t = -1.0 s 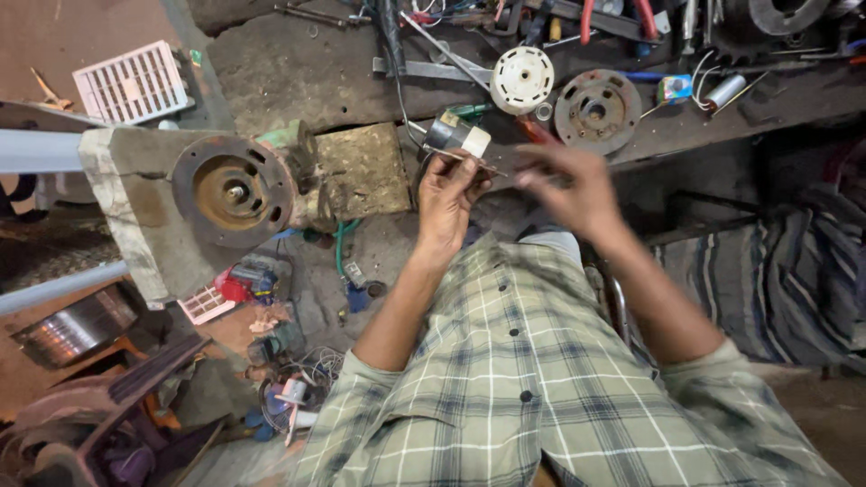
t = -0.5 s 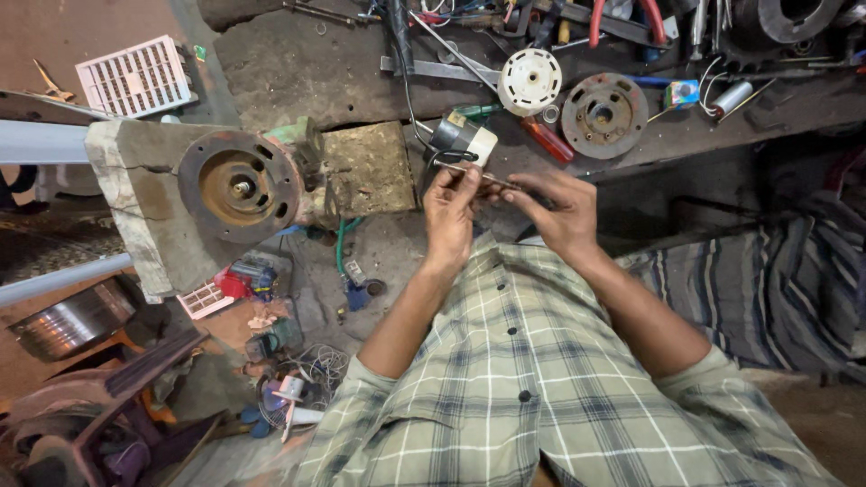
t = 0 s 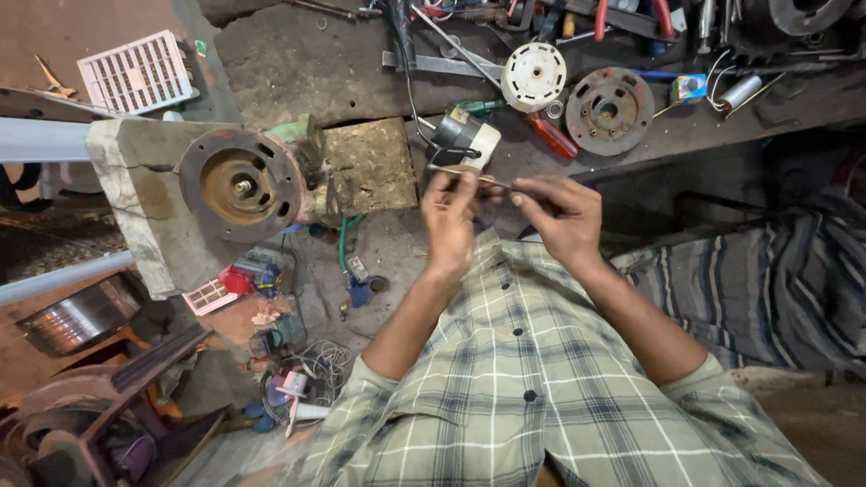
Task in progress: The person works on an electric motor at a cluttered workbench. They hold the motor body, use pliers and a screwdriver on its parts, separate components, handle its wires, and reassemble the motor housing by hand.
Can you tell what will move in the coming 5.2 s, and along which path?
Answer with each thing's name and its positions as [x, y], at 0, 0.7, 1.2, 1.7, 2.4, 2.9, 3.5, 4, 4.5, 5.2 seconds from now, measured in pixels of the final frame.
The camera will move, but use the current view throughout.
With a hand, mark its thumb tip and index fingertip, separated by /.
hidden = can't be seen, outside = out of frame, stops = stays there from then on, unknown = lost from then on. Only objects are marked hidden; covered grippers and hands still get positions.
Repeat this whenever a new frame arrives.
black and white electric motor with wires: [465, 139] [465, 139] [465, 139] [465, 144] [448, 186] [480, 209] stops
long thin metal bolt: [480, 179] [420, 167] [508, 195] [573, 122] [535, 113] [559, 130] [549, 134] [528, 133] [514, 150] [509, 158]
left hand: [459, 170]/[466, 172] [422, 162]/[427, 150] [515, 208]/[516, 189] [489, 173]/[416, 133] [450, 217]/[429, 167] [501, 246]/[478, 206] [499, 250]/[478, 203] [499, 248]/[480, 198] [496, 253]/[486, 201] [499, 244]/[487, 194]
right hand: [521, 199]/[524, 184] [606, 145]/[610, 136] [552, 182]/[551, 157] [587, 112]/[596, 95] [592, 71]/[604, 62] [583, 109]/[600, 95] [574, 96]/[593, 81] [556, 91]/[574, 75] [516, 103]/[520, 84] [504, 118]/[503, 98]

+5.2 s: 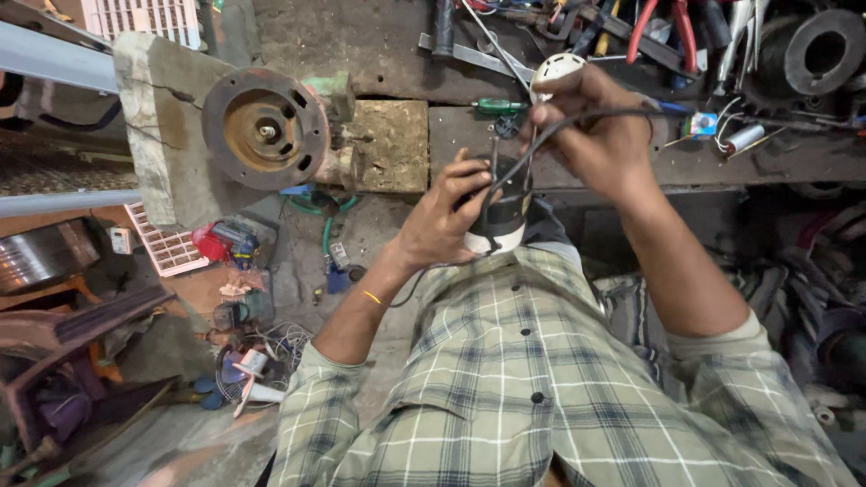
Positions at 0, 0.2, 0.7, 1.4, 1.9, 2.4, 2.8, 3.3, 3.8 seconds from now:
black and white electric motor with wires: [497, 204] [499, 206] [503, 210] [503, 216] [507, 223] [487, 222] [468, 217] [485, 215] [470, 226]
long thin metal bolt: [529, 156] [527, 158] [533, 161] [533, 166] [536, 174] [520, 169] [514, 164] [519, 171] [507, 191]
left hand: [498, 243]/[498, 190] [502, 246]/[498, 189] [505, 254]/[500, 192] [502, 242]/[501, 193] [509, 264]/[503, 194] [469, 260]/[480, 164] [412, 206]/[480, 157] [435, 198]/[494, 159] [408, 199]/[487, 176]
right hand: [532, 115]/[534, 97] [530, 121]/[535, 101] [534, 115]/[543, 94] [527, 138]/[535, 118] [532, 129]/[538, 119] [532, 137]/[532, 132] [535, 158]/[528, 154] [528, 174]/[519, 171] [513, 199]/[513, 184]

